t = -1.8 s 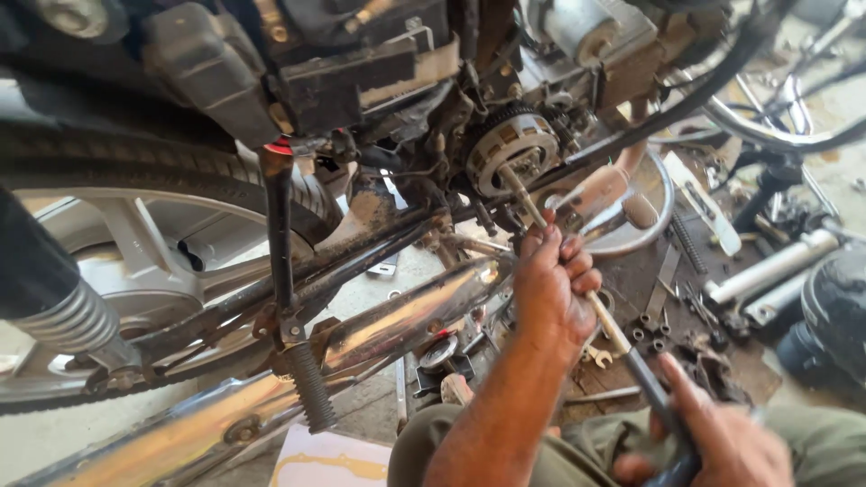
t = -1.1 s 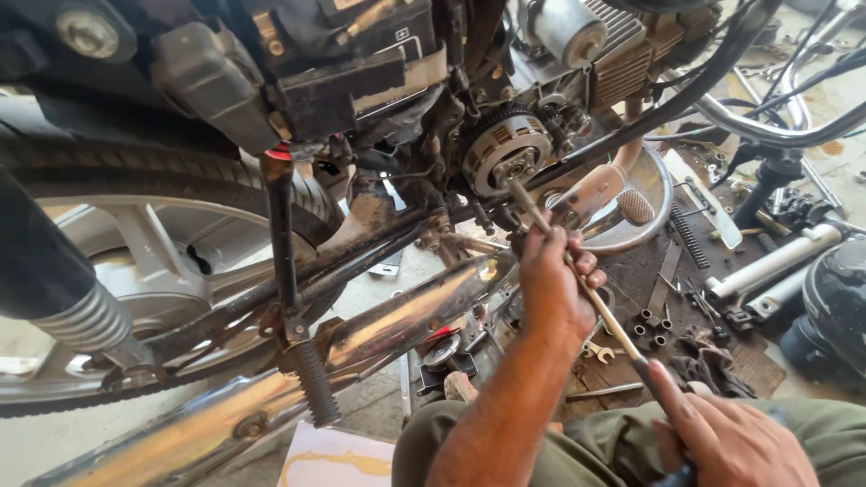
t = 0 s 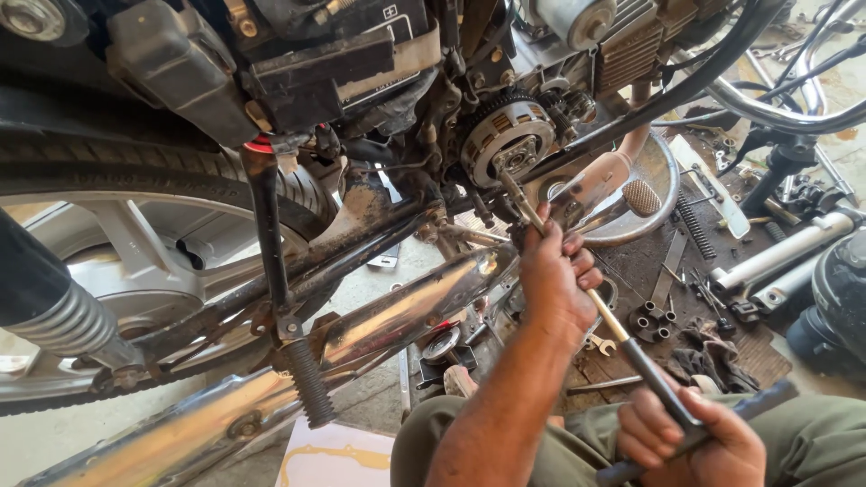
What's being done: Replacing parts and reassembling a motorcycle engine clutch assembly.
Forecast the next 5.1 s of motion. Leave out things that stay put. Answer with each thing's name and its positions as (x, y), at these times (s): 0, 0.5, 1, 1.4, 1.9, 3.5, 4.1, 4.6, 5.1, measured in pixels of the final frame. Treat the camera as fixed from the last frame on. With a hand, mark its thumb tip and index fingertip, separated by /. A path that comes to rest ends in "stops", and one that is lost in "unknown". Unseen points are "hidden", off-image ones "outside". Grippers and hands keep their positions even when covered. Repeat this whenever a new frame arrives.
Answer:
T-handle socket wrench: (602, 311) (600, 310) (601, 309) (602, 309) (597, 311) (643, 290) (640, 291) (647, 294) (634, 297)
left hand: (548, 225)/(546, 200) (546, 224)/(546, 202) (545, 219)/(541, 197) (550, 224)/(544, 199) (539, 220)/(536, 197) (600, 226)/(597, 201) (617, 243)/(630, 231) (614, 236)/(627, 224) (602, 237)/(610, 224)
right hand: (696, 397)/(621, 355) (639, 444)/(658, 351) (685, 415)/(631, 359) (647, 421)/(650, 344) (645, 436)/(645, 354) (688, 393)/(681, 344) unknown

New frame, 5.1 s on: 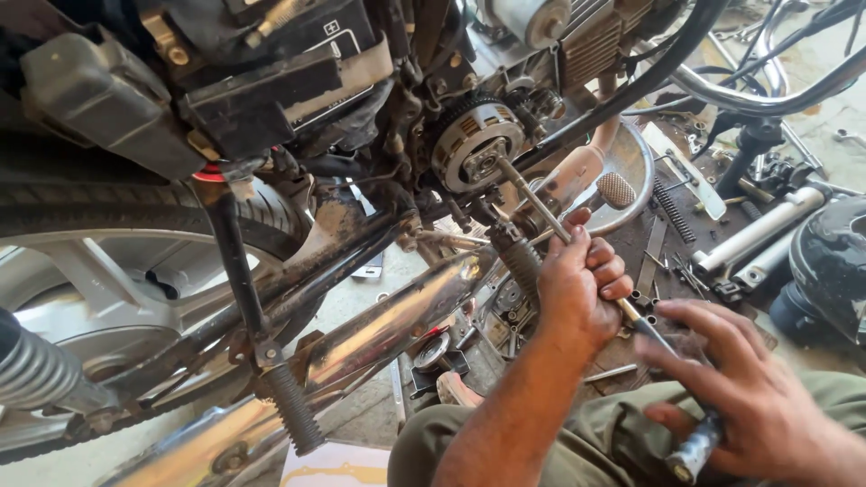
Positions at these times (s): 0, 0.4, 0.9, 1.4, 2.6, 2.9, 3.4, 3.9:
T-handle socket wrench: (612, 287) (612, 290) (614, 286) (637, 280) (631, 297) (621, 295) (594, 304) (592, 303)
left hand: (577, 226)/(585, 213) (584, 228)/(588, 212) (578, 222)/(581, 207) (606, 222)/(598, 194) (581, 216)/(597, 195) (567, 214)/(581, 193) (530, 211)/(537, 184) (521, 208)/(528, 182)
right hand: (659, 415)/(648, 351) (649, 422)/(681, 428) (660, 397)/(663, 382) (703, 391)/(702, 326) (680, 455)/(711, 445) (653, 436)/(660, 405) (657, 412)/(646, 344) (644, 416)/(646, 340)

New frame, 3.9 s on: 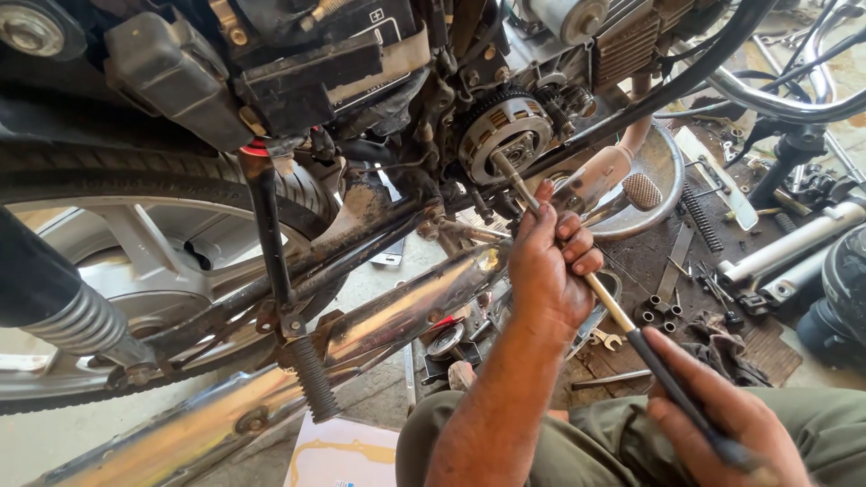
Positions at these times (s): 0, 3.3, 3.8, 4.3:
round metal oil filter rotor: (445, 340) (453, 334) (430, 363) (366, 438)
left hand: (542, 206)/(550, 181) (451, 352)/(447, 342) (413, 385)/(419, 370) outside/(435, 478)

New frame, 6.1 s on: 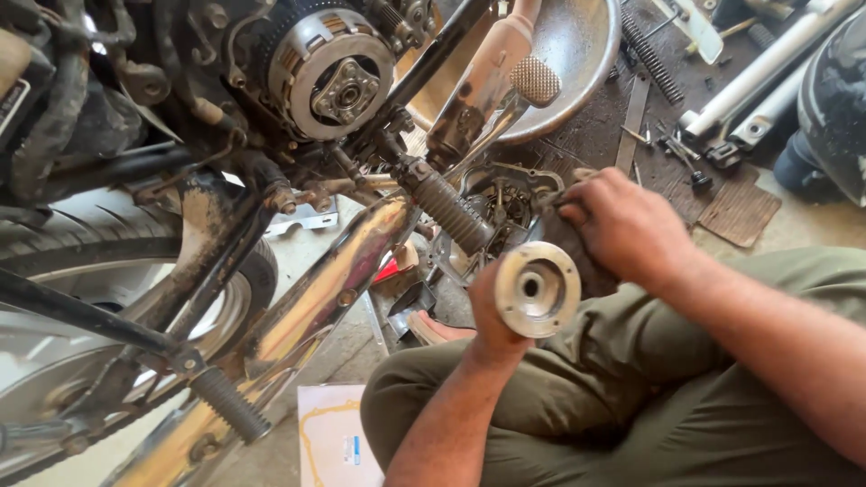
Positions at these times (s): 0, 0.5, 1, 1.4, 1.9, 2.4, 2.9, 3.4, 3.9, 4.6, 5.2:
round metal oil filter rotor: (536, 288) (543, 314) (522, 280) (520, 279) (513, 276) (511, 276) (513, 277) (516, 279) (527, 273) stops
dirty grey rag: (575, 237) (543, 259) (594, 204) (553, 279) (616, 249) (545, 243) (561, 333) (550, 243) (687, 176) (681, 222) (681, 222)
flat steel chisel: (581, 277) (581, 277) (581, 277) (581, 277) (581, 277) (581, 277) (581, 277) (581, 277) (581, 277) (581, 277) (585, 247)
left hand: (566, 296)/(547, 261) (566, 293)/(546, 257) (536, 276)/(512, 258) (527, 267)/(509, 253) (513, 262)/(496, 244) (519, 261)/(497, 247) (512, 262)/(496, 242) (521, 263)/(506, 247) (533, 273)/(516, 248) (557, 269)/(530, 240) (541, 266)/(521, 238)
right hand: (568, 210)/(578, 194) (538, 300)/(542, 258) (606, 237)/(603, 212) (556, 308)/(536, 274) (612, 226)/(600, 230) (564, 282)/(534, 261) (541, 310)/(524, 298) (566, 291)/(534, 282) (684, 160)/(672, 149) (678, 200)/(687, 201) (566, 282)/(565, 279)

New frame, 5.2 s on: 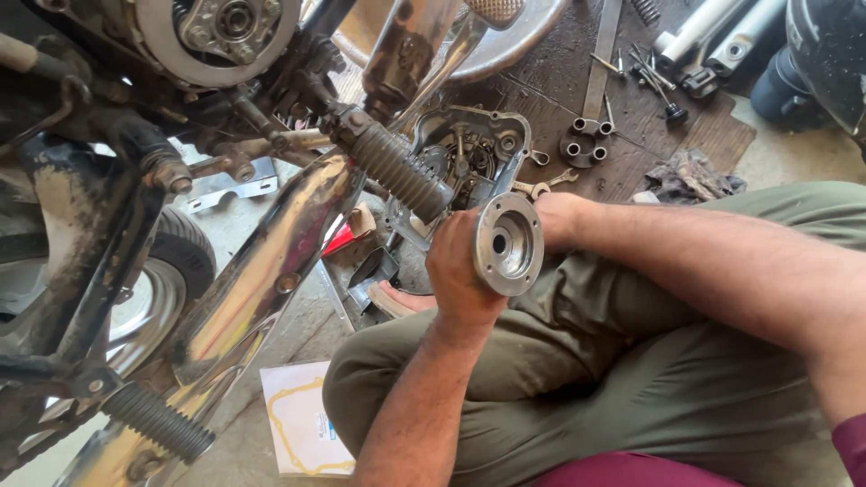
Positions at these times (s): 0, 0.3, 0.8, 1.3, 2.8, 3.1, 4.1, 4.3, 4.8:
round metal oil filter rotor: (507, 245) (513, 242) (513, 239) (500, 237) (520, 225) (518, 231) (503, 273) (503, 257) (505, 263)
flat steel chisel: (551, 226) (541, 203) (525, 261) (547, 244) (699, 229) (654, 255) (574, 278) (578, 280) (600, 283)
left hand: (518, 237)/(493, 206) (503, 233)/(491, 216) (502, 232)/(492, 226) (488, 222)/(480, 218) (515, 215)/(502, 204) (518, 216)/(501, 206) (526, 222)/(497, 235) (543, 240)/(504, 222) (555, 253)/(524, 229)
right hand: (543, 240)/(541, 237) (587, 204)/(580, 182) (564, 214)/(567, 190) (548, 236)/(557, 217) (569, 226)/(598, 213) (565, 254)/(586, 247) (557, 306)/(547, 283) (561, 301)/(546, 272) (560, 304)/(565, 271)

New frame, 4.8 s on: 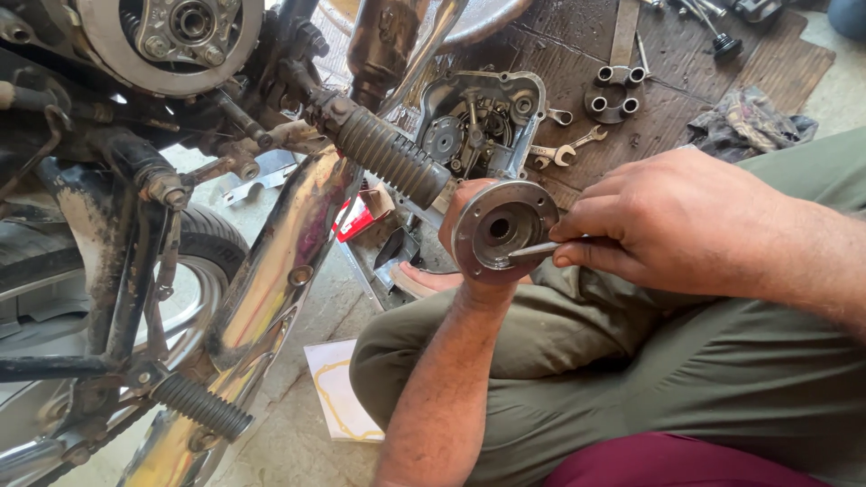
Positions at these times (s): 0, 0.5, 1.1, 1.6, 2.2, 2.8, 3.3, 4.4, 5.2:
round metal oil filter rotor: (505, 231) (502, 226) (546, 218) (530, 246) (497, 255) (488, 256) (493, 241) (514, 229) (529, 224)
flat steel chisel: (545, 248) (520, 254) (564, 237) (571, 256) (529, 267) (512, 275) (536, 241) (646, 78) (652, 90)
left hand: (556, 215)/(521, 194) (535, 238)/(511, 200) (595, 240)/(549, 181) (549, 234)/(527, 201) (545, 223)/(507, 211) (530, 216)/(490, 213) (531, 218)/(492, 203) (529, 211)/(508, 198) (548, 215)/(517, 184)
right hand: (562, 269)/(568, 233) (520, 280)/(537, 254) (579, 255)/(577, 222) (604, 269)/(580, 236) (556, 283)/(542, 253) (531, 301)/(525, 267) (547, 241)/(557, 252) (665, 81)/(655, 75) (684, 55)/(696, 41)

